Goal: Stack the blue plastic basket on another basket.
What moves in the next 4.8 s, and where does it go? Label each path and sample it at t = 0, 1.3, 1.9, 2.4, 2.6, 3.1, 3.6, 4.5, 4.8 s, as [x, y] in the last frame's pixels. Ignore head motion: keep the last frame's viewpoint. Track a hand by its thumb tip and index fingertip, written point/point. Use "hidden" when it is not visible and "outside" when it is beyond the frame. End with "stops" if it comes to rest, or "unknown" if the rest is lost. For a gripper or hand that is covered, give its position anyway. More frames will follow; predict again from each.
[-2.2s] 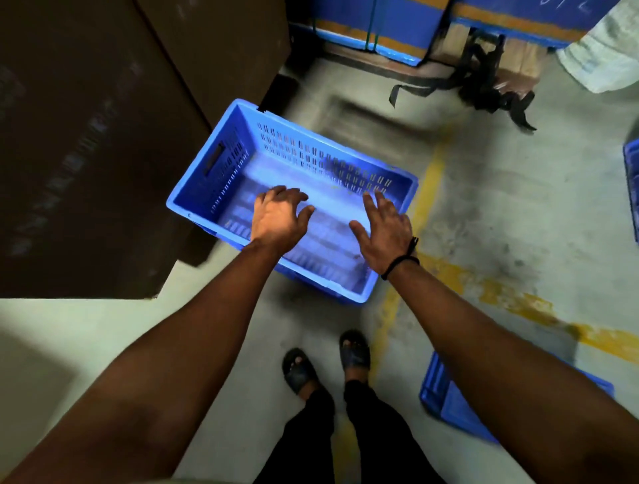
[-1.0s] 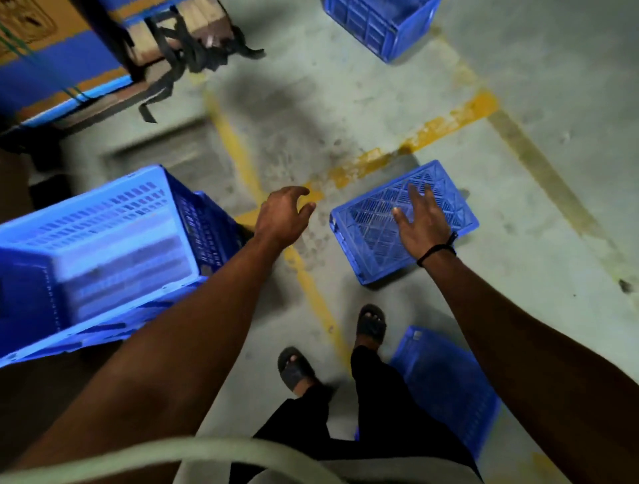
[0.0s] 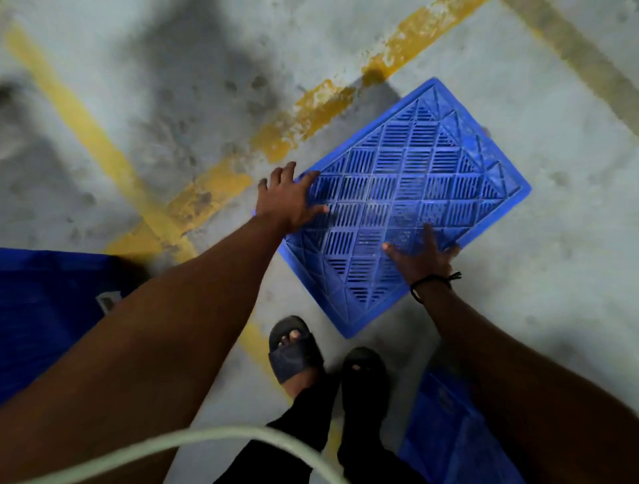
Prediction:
blue perforated plastic basket: [394, 205] [399, 177] [390, 166] [374, 167] [375, 172] [338, 151] [315, 158] [339, 182] [337, 180]
left hand: [326, 208]/[313, 170] [331, 210]/[309, 202] [379, 217]/[360, 152] [345, 192]/[333, 148] [341, 199]/[333, 159] [372, 226]/[348, 170] [280, 209]/[265, 151] [248, 159]/[252, 143] [250, 169]/[243, 143]
right hand: [386, 246]/[430, 224] [403, 162]/[400, 150] [392, 178]/[406, 143] [384, 188]/[408, 168] [380, 195]/[405, 169] [358, 167]/[353, 138] [371, 233]/[378, 194] [350, 247]/[349, 217] [341, 247]/[351, 213]

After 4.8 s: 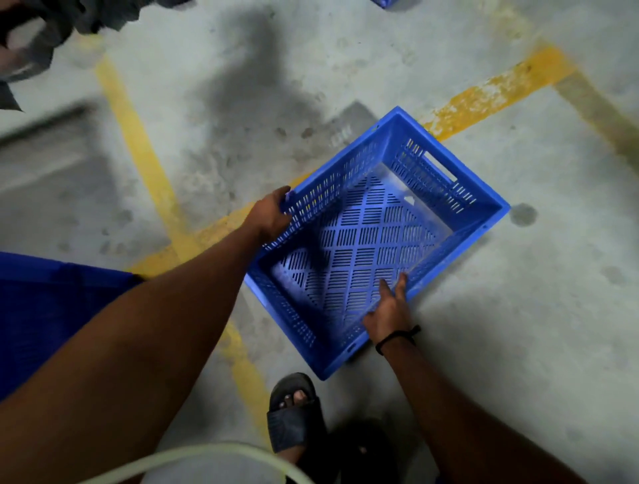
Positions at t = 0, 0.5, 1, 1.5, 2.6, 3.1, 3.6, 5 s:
blue perforated plastic basket: [371, 239] [363, 243] [362, 250] [361, 252] outside hidden hidden hidden
left hand: [288, 218]/[286, 191] [296, 295]/[281, 309] [255, 273]/[246, 272] [246, 265]/[245, 255] outside unknown
right hand: [368, 312]/[382, 277] [381, 310]/[389, 288] [350, 309]/[371, 313] [452, 243]/[449, 223] outside unknown

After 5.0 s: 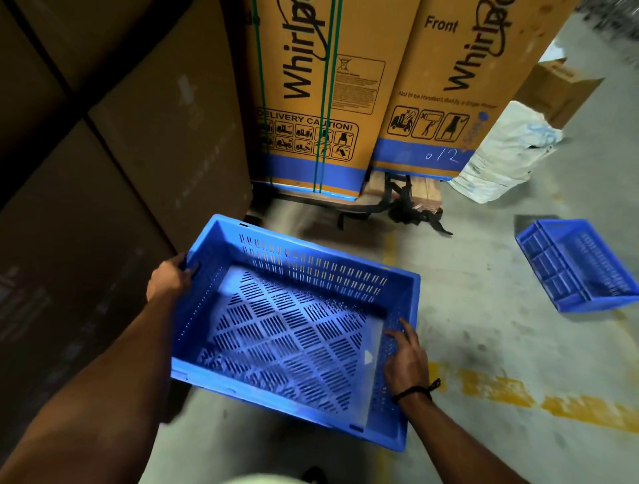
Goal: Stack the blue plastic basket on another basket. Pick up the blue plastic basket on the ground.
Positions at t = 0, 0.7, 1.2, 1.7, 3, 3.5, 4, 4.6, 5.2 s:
blue perforated plastic basket: [295, 329] [285, 324] [281, 326] [281, 326] outside stops
left hand: [194, 269]/[193, 255] [249, 328]/[238, 333] [253, 360]/[232, 384] [261, 354]/[242, 380] outside outside outside outside outside
right hand: [400, 361]/[385, 337] [392, 362]/[390, 332] [389, 375]/[378, 341] [386, 376]/[383, 341] outside outside outside outside outside

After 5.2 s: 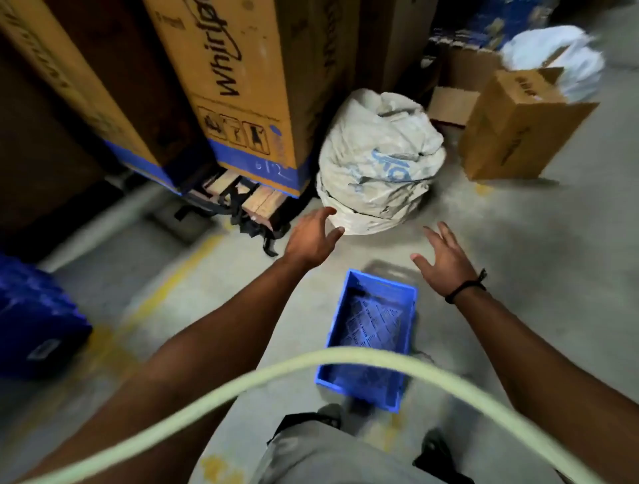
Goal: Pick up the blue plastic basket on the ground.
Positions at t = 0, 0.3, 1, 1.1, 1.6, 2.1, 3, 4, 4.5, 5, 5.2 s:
blue perforated plastic basket: [367, 337] [367, 337] [367, 337] [367, 337] [367, 337] [372, 339] [339, 307] [44, 328] outside outside outside
left hand: [340, 228]/[330, 213] [342, 264]/[325, 254] [359, 368]/[347, 362] [359, 361]/[348, 358] [365, 385]/[355, 377] [360, 392]/[356, 382] [294, 402]/[291, 379] outside outside outside outside
right hand: [415, 255]/[425, 228] [431, 250]/[427, 223] [416, 296]/[403, 277] [404, 303]/[390, 288] [384, 305]/[377, 296] [390, 286]/[376, 288] [382, 234]/[354, 236] [102, 213]/[69, 225] outside outside outside

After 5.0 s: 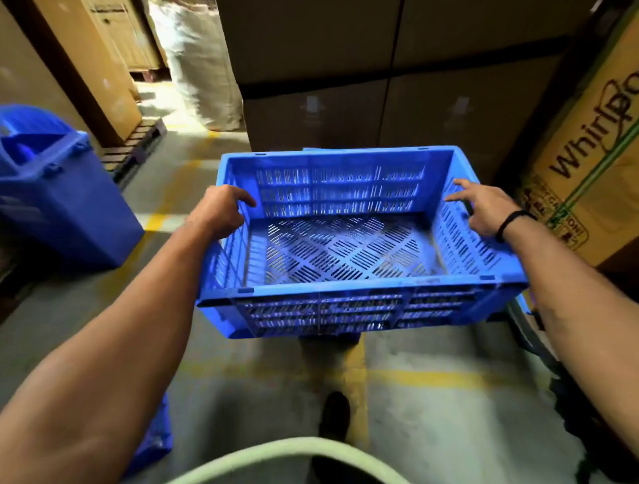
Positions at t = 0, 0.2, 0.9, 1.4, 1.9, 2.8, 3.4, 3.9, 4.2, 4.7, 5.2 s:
blue perforated plastic basket: [351, 242] [346, 193] [330, 127] [320, 122] [316, 124] [318, 123] [319, 129] [329, 135] [325, 135] [327, 140] [329, 145]
left hand: [231, 213]/[253, 204] [249, 173]/[267, 166] [276, 120]/[292, 122] [291, 118]/[306, 119] [314, 128]/[315, 123] [283, 147]/[286, 143] [296, 141]/[288, 131] [296, 145]/[304, 133] [292, 141]/[303, 129] [292, 146]/[305, 132] [297, 144]/[300, 134]
right hand: [480, 216]/[448, 201] [465, 190]/[440, 179] [435, 169]/[422, 164] [409, 184]/[403, 175] [383, 172]/[390, 158] [396, 145]/[386, 142] [380, 150]/[371, 141] [398, 154]/[383, 150] [389, 161]/[375, 156] stops

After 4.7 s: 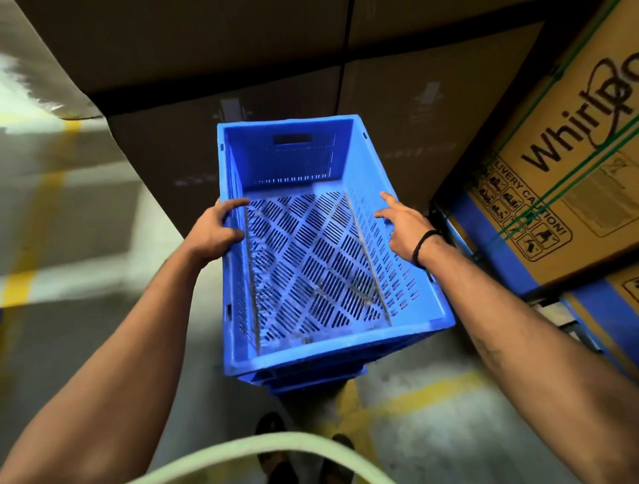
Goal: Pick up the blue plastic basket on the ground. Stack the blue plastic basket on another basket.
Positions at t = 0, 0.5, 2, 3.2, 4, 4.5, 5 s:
blue perforated plastic basket: [318, 250] [316, 247] outside hidden hidden hidden hidden
left hand: [238, 238]/[254, 204] [243, 223]/[241, 199] outside outside outside outside outside
right hand: [405, 233]/[376, 214] [401, 232]/[370, 213] outside outside outside outside outside

